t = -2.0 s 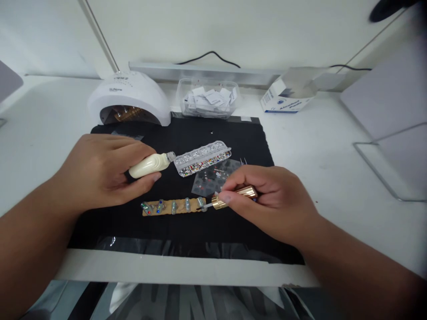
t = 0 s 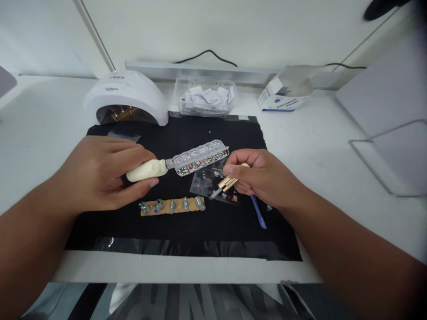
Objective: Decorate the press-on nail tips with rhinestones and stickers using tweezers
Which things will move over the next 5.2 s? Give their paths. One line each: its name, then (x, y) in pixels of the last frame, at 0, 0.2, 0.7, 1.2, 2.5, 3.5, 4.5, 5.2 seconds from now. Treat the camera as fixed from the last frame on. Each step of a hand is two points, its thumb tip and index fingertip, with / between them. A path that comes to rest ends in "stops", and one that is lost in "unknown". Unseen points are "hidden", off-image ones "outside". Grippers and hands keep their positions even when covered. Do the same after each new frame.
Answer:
cream nail gel bottle: (148, 170) (148, 170) (148, 171) (149, 170) (148, 173) (149, 174) (166, 191) (153, 171)
gold brush cap: (232, 179) (231, 176) (231, 175) (229, 177) (229, 185) (233, 167) (211, 184) (216, 185)
left hand: (156, 175)/(150, 170) (156, 175)/(150, 170) (157, 175)/(151, 170) (156, 176)/(151, 171) (156, 180)/(152, 170) (154, 183)/(150, 176) (167, 197)/(175, 188) (156, 180)/(158, 171)
right hand: (219, 169)/(233, 176) (219, 162)/(233, 172) (220, 162)/(233, 174) (219, 163)/(232, 176) (216, 171)/(230, 182) (231, 153)/(232, 163) (205, 185)/(204, 183) (204, 180)/(210, 192)

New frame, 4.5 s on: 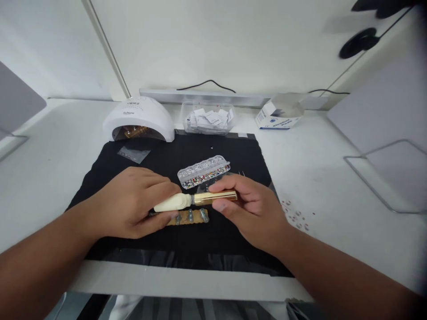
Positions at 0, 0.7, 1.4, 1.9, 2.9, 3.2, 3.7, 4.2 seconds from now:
cream nail gel bottle: (173, 203) (162, 184) (162, 186) (163, 188) stops
left hand: (175, 209)/(182, 200) (164, 192)/(167, 184) (163, 193)/(167, 185) (164, 194)/(167, 189) stops
right hand: (209, 198)/(208, 196) (208, 193)/(214, 204) (213, 186)/(221, 201) (211, 184)/(220, 199) (210, 185)/(220, 202) stops

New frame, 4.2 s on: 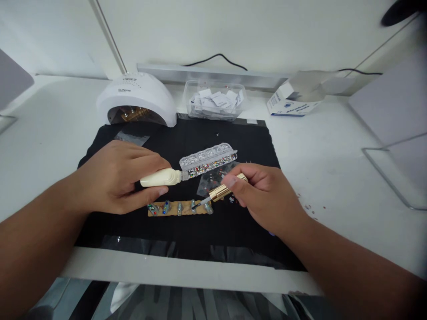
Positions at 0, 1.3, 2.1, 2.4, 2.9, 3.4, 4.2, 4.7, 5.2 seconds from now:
cream nail gel bottle: (162, 178) (162, 178) (161, 178) (160, 178) (151, 169) (132, 176) (140, 183) (149, 192) (133, 169)
gold brush cap: (226, 187) (225, 190) (231, 187) (240, 176) (256, 169) (229, 169) (211, 180) (192, 191) (213, 192)
left hand: (164, 185)/(168, 179) (165, 187)/(167, 178) (166, 186)/(167, 176) (163, 187)/(168, 177) (155, 178)/(157, 170) (137, 187)/(143, 182) (142, 194)/(147, 189) (147, 201)/(153, 195) (139, 177)/(140, 170)
right hand: (218, 174)/(227, 194) (215, 178)/(230, 197) (222, 173)/(232, 192) (238, 163)/(233, 176) (252, 162)/(246, 158) (225, 175)/(221, 163) (211, 182)/(203, 176) (194, 193)/(183, 188) (214, 193)/(206, 190)

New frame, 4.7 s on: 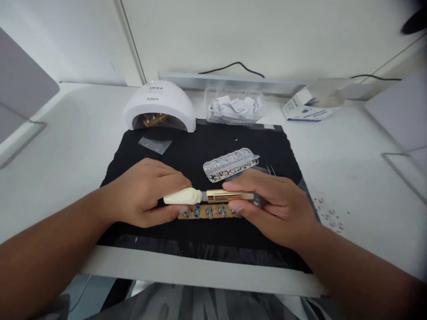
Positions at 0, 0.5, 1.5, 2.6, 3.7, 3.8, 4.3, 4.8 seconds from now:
cream nail gel bottle: (183, 196) (167, 174) stops
gold brush cap: (230, 196) (250, 197) (247, 191) (247, 189) (247, 195) (247, 195) (245, 201) (245, 200)
left hand: (184, 205)/(188, 199) (173, 182)/(172, 174) stops
right hand: (231, 198)/(222, 193) (249, 198)/(244, 195) (243, 191)/(242, 191) (243, 190)/(241, 187) (245, 195)/(243, 196) (246, 195)/(243, 195) (245, 202)/(241, 201) (243, 199)/(240, 199)

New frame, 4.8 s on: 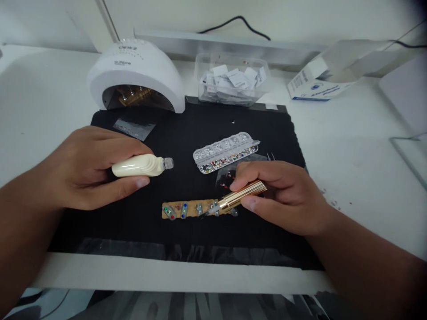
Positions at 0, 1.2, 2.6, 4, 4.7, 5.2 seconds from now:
cream nail gel bottle: (140, 165) (140, 166) (151, 188) (144, 168) stops
gold brush cap: (241, 196) (242, 197) (263, 176) (230, 198) (231, 196) (227, 196)
left hand: (149, 179)/(149, 166) (150, 178)/(151, 166) (152, 198)/(158, 196) (151, 179)/(150, 172) stops
right hand: (239, 195)/(235, 196) (238, 197)/(236, 197) (261, 178)/(257, 165) (228, 197)/(224, 199) (230, 195)/(227, 197) (226, 195)/(223, 195)

